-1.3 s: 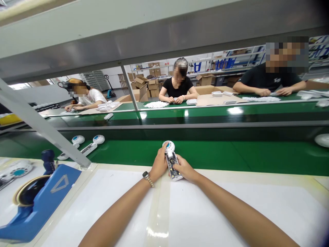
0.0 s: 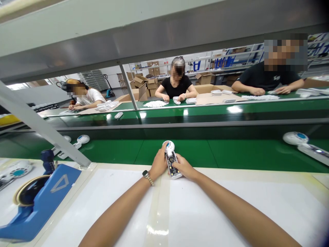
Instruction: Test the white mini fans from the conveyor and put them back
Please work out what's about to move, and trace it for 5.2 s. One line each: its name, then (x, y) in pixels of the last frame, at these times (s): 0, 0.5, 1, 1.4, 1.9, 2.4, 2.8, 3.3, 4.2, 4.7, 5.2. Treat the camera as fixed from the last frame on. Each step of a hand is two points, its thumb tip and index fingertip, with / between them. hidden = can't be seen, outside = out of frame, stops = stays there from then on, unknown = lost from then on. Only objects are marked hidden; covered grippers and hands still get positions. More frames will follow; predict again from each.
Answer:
white mini fan with blue hub: (172, 160) (173, 160) (173, 160) (172, 159) (172, 159) (176, 154) (170, 146) (159, 147) (138, 147) stops
left hand: (168, 156)/(168, 143) (168, 156)/(168, 143) (168, 156)/(168, 143) (168, 156)/(168, 143) (167, 155)/(166, 142) (181, 166)/(175, 147) (173, 155)/(168, 146) (170, 157)/(170, 152) (172, 162)/(177, 159) (171, 161)/(177, 158) (171, 159)/(176, 157)
right hand: (172, 164)/(171, 157) (171, 164)/(171, 158) (171, 164)/(170, 157) (171, 164)/(170, 157) (172, 162)/(170, 156) (176, 152)/(175, 150) (174, 155)/(173, 154) (172, 160)/(170, 160) (171, 165)/(169, 162) (170, 162)/(169, 162) (172, 162)/(168, 161)

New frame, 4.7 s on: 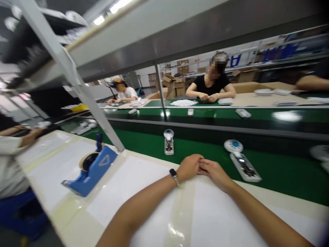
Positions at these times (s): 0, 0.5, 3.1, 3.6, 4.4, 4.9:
white mini fan with blue hub: (242, 162) (242, 162) (172, 147) (178, 147) (199, 145) (201, 148)
left hand: (198, 163)/(205, 161) (198, 160)/(204, 160) (182, 146)/(182, 142) (184, 148)/(187, 148) (196, 152)/(191, 144) (195, 154)/(192, 147)

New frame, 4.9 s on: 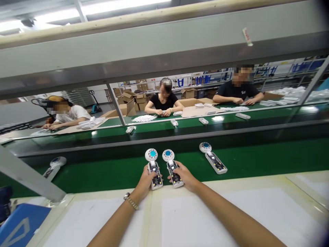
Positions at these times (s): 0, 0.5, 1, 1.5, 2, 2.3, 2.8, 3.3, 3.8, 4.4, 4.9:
white mini fan with blue hub: (154, 169) (154, 169) (156, 170) (156, 170) (154, 169) (154, 169) (154, 169) (153, 170) (152, 178) (150, 178) (142, 174)
white mini fan with blue hub: (173, 169) (172, 169) (172, 170) (172, 170) (169, 171) (169, 170) (169, 170) (168, 174) (176, 188) (178, 187) (177, 181)
left hand: (158, 173)/(154, 165) (158, 172)/(156, 167) (160, 173)/(156, 166) (160, 175)/(156, 165) (159, 177)/(155, 165) (159, 176)/(155, 164) (159, 176)/(155, 163) (157, 171)/(154, 163) (152, 163)/(158, 171) (147, 161)/(157, 173) (135, 162)/(146, 165)
right hand: (173, 170)/(172, 162) (172, 171)/(172, 163) (172, 171)/(171, 162) (171, 171)/(171, 162) (169, 177)/(167, 163) (168, 177)/(169, 161) (168, 178)/(168, 160) (167, 179)/(166, 164) (172, 166)/(167, 175) (173, 164)/(167, 176) (170, 166)/(170, 164)

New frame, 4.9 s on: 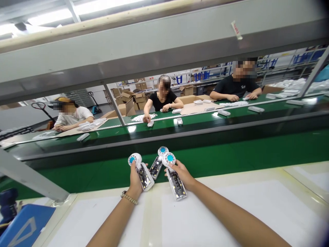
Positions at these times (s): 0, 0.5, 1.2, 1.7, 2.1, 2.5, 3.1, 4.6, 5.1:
white mini fan with blue hub: (141, 172) (143, 172) (136, 174) (119, 167) (115, 166) stops
white mini fan with blue hub: (175, 177) (173, 174) (171, 173) (176, 163) (161, 163) stops
white mini fan with blue hub: (158, 163) (158, 163) (158, 163) (158, 163) (140, 167) (132, 169) (153, 180) (163, 180) (162, 181)
left hand: (135, 161)/(146, 163) (140, 160)/(150, 165) (131, 164)/(141, 166) (123, 163)/(121, 164) (142, 169)/(139, 163) (136, 171)/(133, 163) (153, 178)/(150, 167) (161, 174)/(162, 179) (162, 174)/(161, 182)
right hand: (169, 163)/(169, 162) (170, 165)/(172, 158) (171, 167)/(174, 157) (177, 162)/(185, 151) (173, 168)/(174, 153) (172, 170)/(171, 160) (166, 175)/(163, 172) (163, 176)/(162, 172) (163, 177)/(163, 171)

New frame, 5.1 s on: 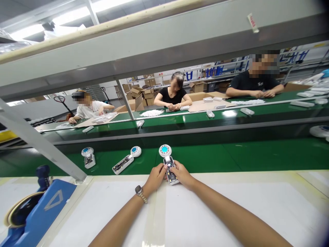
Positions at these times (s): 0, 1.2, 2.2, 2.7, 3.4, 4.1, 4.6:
left hand: (167, 166)/(166, 173) (167, 166)/(166, 174) (166, 166)/(167, 166) (167, 166)/(168, 167) (167, 166)/(167, 170) (167, 166)/(167, 163) (167, 166)/(164, 157)

